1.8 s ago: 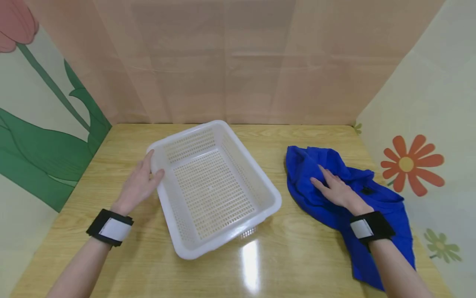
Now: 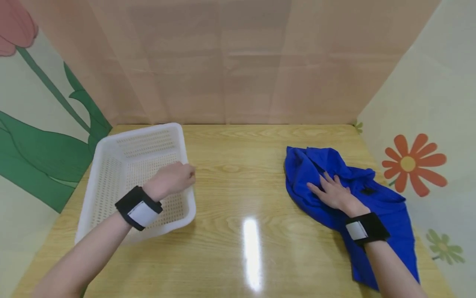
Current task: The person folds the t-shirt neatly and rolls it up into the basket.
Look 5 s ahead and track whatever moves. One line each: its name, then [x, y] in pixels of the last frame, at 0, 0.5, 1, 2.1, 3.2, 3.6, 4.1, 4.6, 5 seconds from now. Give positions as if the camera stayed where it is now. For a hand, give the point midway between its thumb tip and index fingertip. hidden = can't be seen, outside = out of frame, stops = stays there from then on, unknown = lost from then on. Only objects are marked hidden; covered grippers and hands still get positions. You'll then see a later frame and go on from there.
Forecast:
white plastic basket: [137, 179] [99, 175] hidden [94, 170] stops
blue t-shirt: [351, 202] [351, 202] [337, 197] [266, 192] [263, 162] [259, 163] [261, 164] [263, 153] [277, 166]
left hand: [205, 180] [158, 179] unknown
right hand: [324, 178] [321, 177] [307, 171] [303, 166] [331, 138] [320, 169] [311, 173] [347, 131] [363, 137]

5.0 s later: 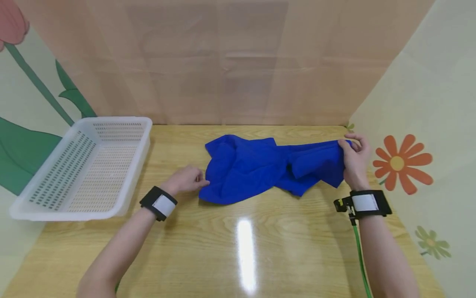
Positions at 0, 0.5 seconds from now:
left hand: [218, 184] [219, 199]

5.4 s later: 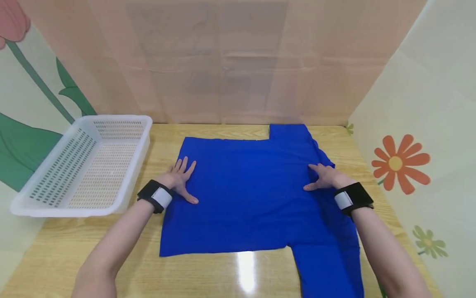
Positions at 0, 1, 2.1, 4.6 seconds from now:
left hand: [208, 181] [212, 175] [218, 189] [184, 238]
right hand: [320, 176] [307, 170] [308, 175] [364, 241]

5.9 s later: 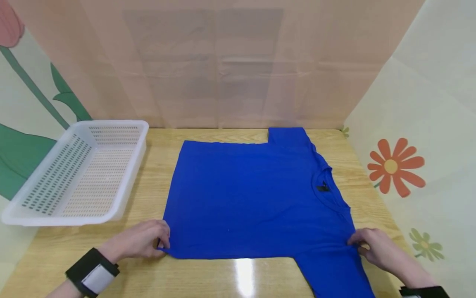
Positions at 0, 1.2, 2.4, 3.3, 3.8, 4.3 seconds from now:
blue t-shirt: [263, 203] [263, 204] [259, 186] stops
left hand: [178, 254] [177, 237] [180, 197] [181, 192] [183, 190] [196, 213]
right hand: [366, 246] [369, 243] [360, 209] [355, 205] [360, 209] [364, 234]

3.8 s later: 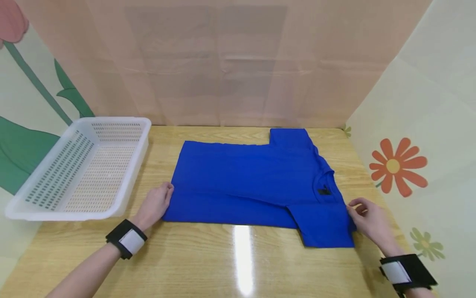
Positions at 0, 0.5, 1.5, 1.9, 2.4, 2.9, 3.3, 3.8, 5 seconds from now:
left hand: [185, 188] [197, 210] [199, 210] [199, 209] [196, 205] [185, 196] [184, 200] [184, 200] [213, 181]
right hand: [362, 209] [365, 234] [348, 201] [343, 176] [356, 196] [361, 230] [366, 227] [361, 217] [309, 175]

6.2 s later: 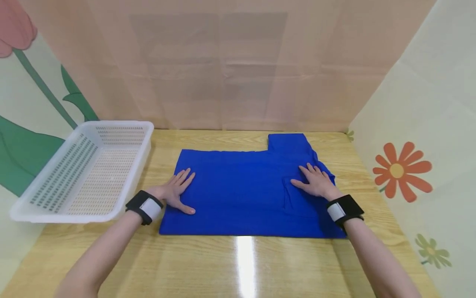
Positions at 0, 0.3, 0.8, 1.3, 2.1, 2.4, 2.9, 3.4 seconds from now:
left hand: [207, 190] [206, 167] [197, 155] [196, 152] [195, 153] [197, 151] [196, 153] [193, 153]
right hand: [309, 171] [320, 161] [326, 159] [326, 152] [327, 152] [321, 149] [322, 147] [326, 148]

